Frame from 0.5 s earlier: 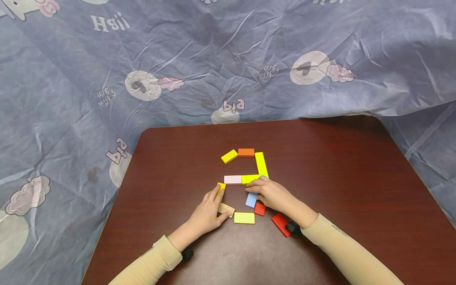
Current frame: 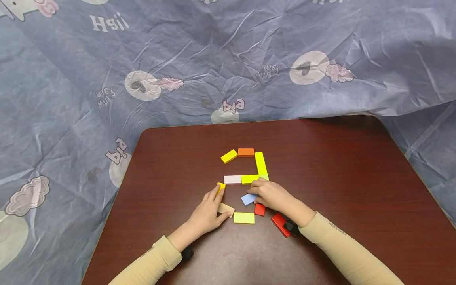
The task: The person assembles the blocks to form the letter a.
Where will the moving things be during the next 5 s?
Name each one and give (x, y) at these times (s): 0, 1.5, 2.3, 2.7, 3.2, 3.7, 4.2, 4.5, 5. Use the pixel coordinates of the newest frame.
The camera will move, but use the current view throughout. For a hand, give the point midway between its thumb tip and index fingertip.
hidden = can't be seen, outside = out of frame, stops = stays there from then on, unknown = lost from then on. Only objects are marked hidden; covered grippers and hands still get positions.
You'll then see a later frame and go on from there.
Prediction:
light blue block: (249, 199) (270, 196) (267, 193) stops
right hand: (256, 198) (278, 197) (275, 193) (274, 192) (274, 182) (273, 181) (270, 168) stops

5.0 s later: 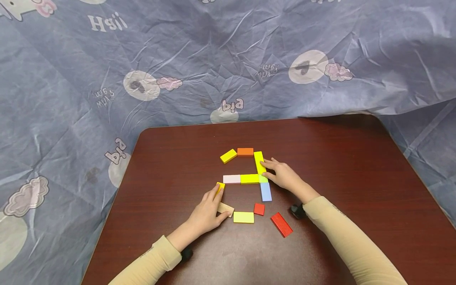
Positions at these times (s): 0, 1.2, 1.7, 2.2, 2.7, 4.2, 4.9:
long red block: (281, 224) (281, 224) (281, 224) (277, 216) (273, 211) stops
right hand: (267, 169) (282, 203) (284, 226) (282, 220) (278, 215) (275, 173) (266, 155)

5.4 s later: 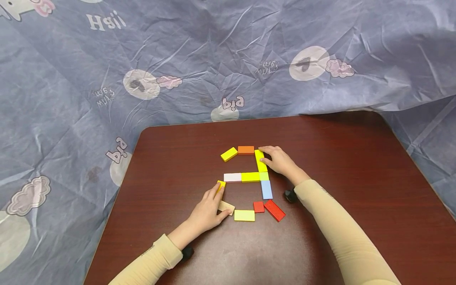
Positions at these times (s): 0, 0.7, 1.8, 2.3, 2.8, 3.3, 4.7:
left hand: (232, 199) (232, 200) (231, 199) (231, 199) (231, 198) (231, 198) (241, 208)
right hand: (265, 154) (260, 148) (255, 150) (256, 148) (267, 167) (269, 174) unknown

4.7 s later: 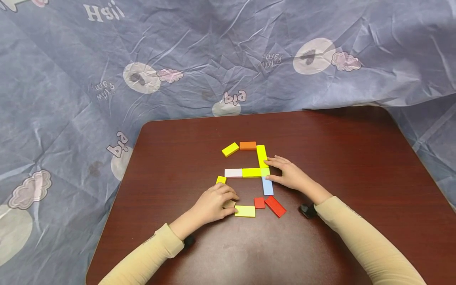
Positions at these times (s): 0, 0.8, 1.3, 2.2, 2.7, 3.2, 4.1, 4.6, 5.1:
pale yellow block: (245, 211) (245, 209) (247, 208) (253, 207) stops
left hand: (242, 205) (248, 210) (249, 209) (264, 205) (264, 203) stops

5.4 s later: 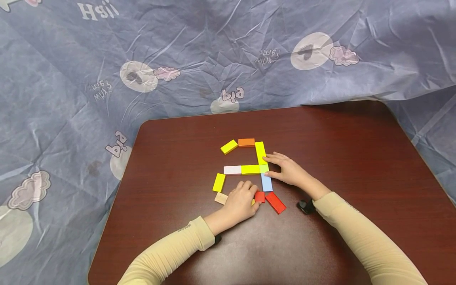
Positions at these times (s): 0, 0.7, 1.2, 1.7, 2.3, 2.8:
left hand: (263, 198) (232, 170) (221, 156) (230, 150) stops

